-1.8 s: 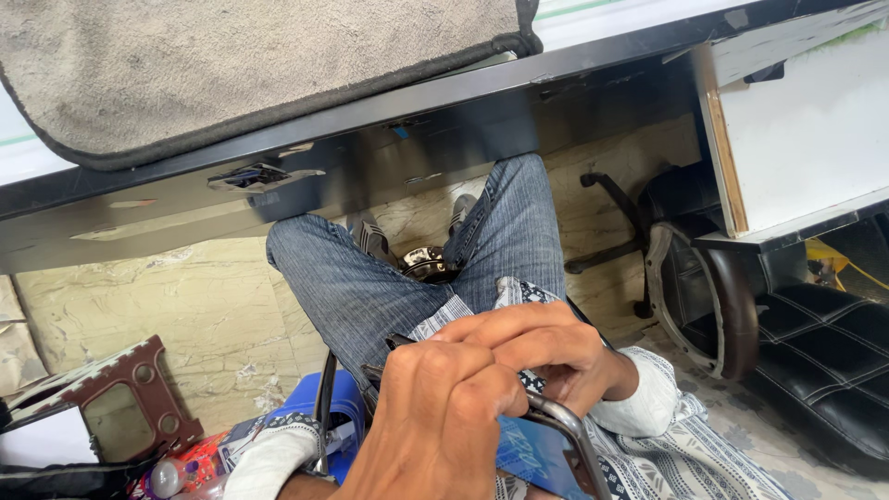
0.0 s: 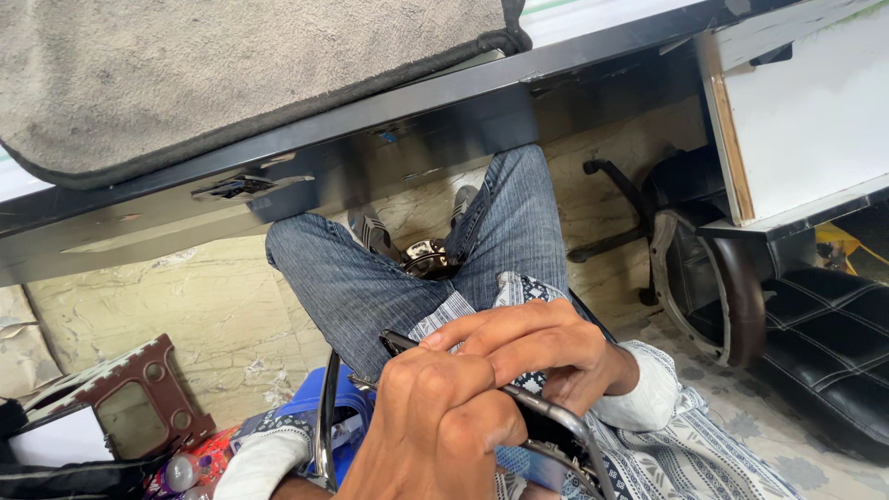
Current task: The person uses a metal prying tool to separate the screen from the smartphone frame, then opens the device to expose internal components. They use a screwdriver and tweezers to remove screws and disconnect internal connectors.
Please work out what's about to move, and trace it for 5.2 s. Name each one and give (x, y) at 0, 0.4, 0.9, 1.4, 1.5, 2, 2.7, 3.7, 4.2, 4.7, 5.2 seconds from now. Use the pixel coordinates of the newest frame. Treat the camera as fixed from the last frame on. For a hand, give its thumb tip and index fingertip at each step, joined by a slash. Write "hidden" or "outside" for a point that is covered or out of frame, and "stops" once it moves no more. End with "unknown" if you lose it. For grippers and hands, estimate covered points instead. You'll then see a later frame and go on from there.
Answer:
black smartphone: (507, 424) (499, 398) (493, 332) (245, 66) (186, 18) (155, 2) outside outside (349, 260) (397, 362) (414, 394)
left hand: (575, 358)/(540, 323) (552, 458)/(471, 377) (473, 420)/(360, 308) (247, 210)/outside (202, 165)/outside (163, 117)/outside (163, 110)/outside (253, 197)/outside (322, 370)/(307, 172) (389, 439)/(371, 295) (404, 470)/(389, 334)
right hand: (524, 436)/(491, 375) (526, 444)/(472, 331) (536, 413)/(472, 244) (358, 120)/(331, 53) (311, 79)/(295, 30) (259, 68)/(246, 47) (257, 64)/(253, 19) outside (393, 353)/(335, 185) (428, 436)/(379, 304) (455, 459)/(392, 337)

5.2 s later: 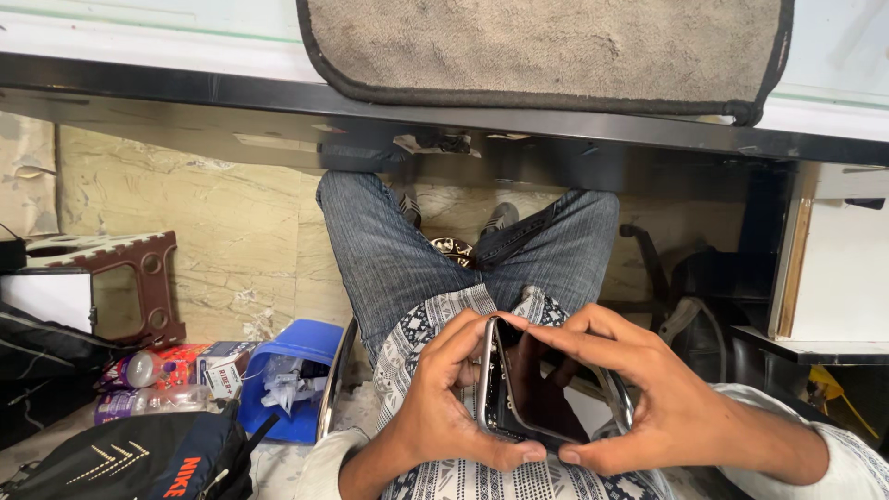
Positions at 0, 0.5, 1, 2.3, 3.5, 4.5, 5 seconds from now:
black smartphone: (546, 389) (542, 384) (540, 377) (535, 341) outside outside outside
left hand: (539, 456)/(525, 325) (530, 450)/(523, 315) (516, 428)/(522, 311) (487, 393)/(510, 296) (422, 81)/outside (468, 45)/outside (396, 21)/outside
right hand: (571, 460)/(529, 329) (588, 442)/(532, 326) (602, 411)/(537, 322) (589, 336)/(556, 329) outside outside outside

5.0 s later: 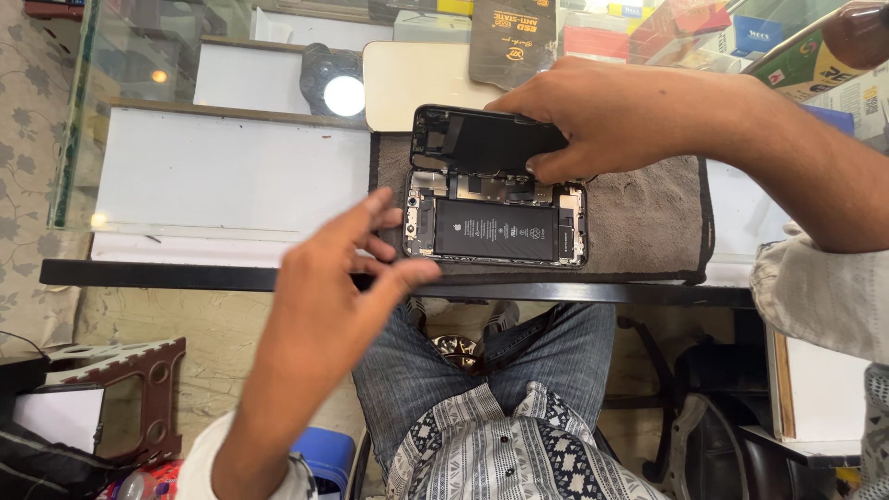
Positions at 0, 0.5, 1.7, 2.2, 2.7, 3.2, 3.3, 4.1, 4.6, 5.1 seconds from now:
brown bottle with green label: (820, 58) (820, 58) (660, 54) (555, 73) (575, 74) (576, 74) (569, 74) (543, 65) stops
left hand: (433, 268)/(385, 183) (404, 162)/(417, 132) stops
right hand: (534, 175)/(487, 139) (535, 169)/(499, 120) (655, 90)/outside (574, 128)/(503, 43) (605, 109)/(535, 44) (604, 126)/(533, 57) (590, 124)/(523, 55) (578, 97)/(503, 33) (595, 81)/(577, 66) (593, 97)/(646, 111)

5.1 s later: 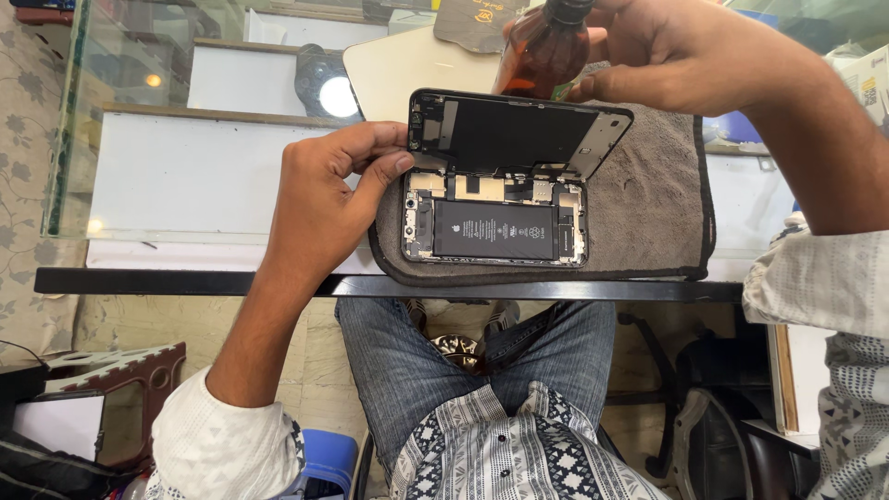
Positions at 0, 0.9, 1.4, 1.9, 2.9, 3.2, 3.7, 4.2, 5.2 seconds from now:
grey precision screwdriver: hidden hidden hidden hidden outside outside outside (862, 170) (677, 448)
left hand: (404, 157)/(412, 135) (304, 148)/(299, 111) (100, 366)/(52, 353) (96, 439)/(85, 396) (539, 394)/(540, 391) (654, 434)/(662, 422) (608, 427)/(609, 416) (584, 425)/(587, 413) outside/(645, 482)
right hand: (593, 89)/(647, 103) (644, 91)/outside unknown

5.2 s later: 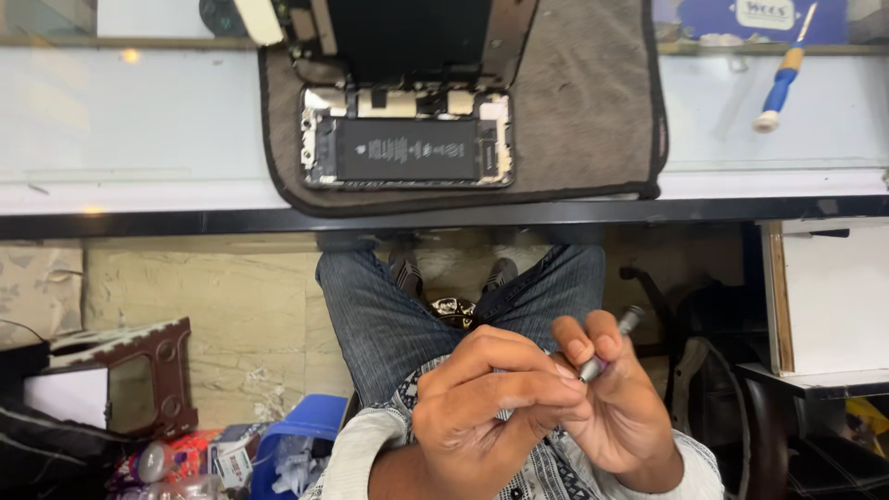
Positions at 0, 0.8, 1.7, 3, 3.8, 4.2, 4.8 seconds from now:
grey precision screwdriver: (606, 350) (562, 383) (627, 406) (609, 387) (577, 375) (600, 365) (564, 329)
left hand: (588, 411)/(573, 385) (575, 463)/(557, 438) (540, 433)/(526, 410) (395, 363)/(391, 359) (473, 376)/(467, 361) (445, 392)/(419, 366) (484, 363)/(462, 368)
right hand: (610, 363)/(603, 349) (572, 419)/(589, 380) (623, 419)/(658, 439) (604, 402)/(617, 416) (585, 397)/(612, 407) (589, 378)/(616, 395) (565, 343)/(638, 280)

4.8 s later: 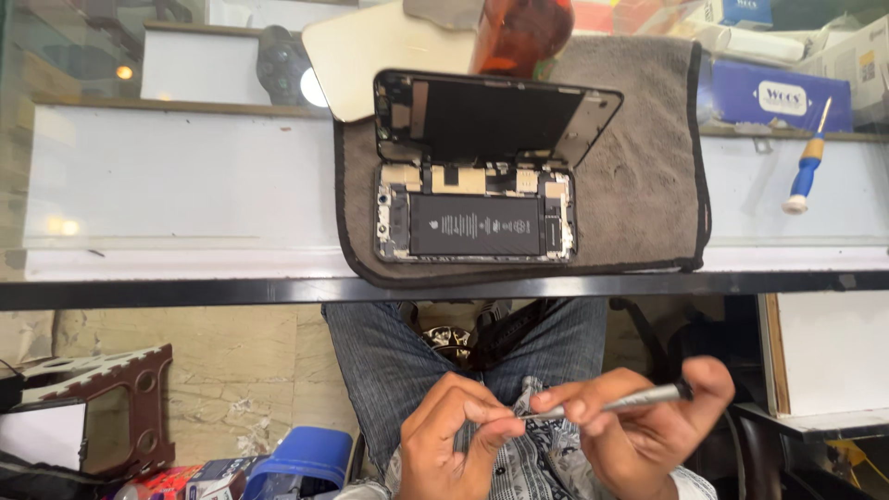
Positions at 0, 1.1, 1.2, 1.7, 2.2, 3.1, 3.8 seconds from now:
brown bottle with green label: (521, 35) (521, 35) (521, 35) (521, 35) (521, 35) (521, 35) outside
grey precision screwdriver: (611, 404) (648, 189) (634, 184) (679, 163) (676, 172) (707, 3) hidden
left hand: (516, 421)/(493, 425) (413, 240)/(388, 221) (390, 225)/(363, 211) (378, 114)/(347, 66) (463, 123)/(455, 60) (474, 135)/(463, 94) (464, 131)/(468, 96)
right hand: (603, 411)/(676, 355) (626, 194)/(675, 145) (619, 183)/(683, 132) (636, 174)/(726, 103) (624, 174)/(688, 120) outside outside

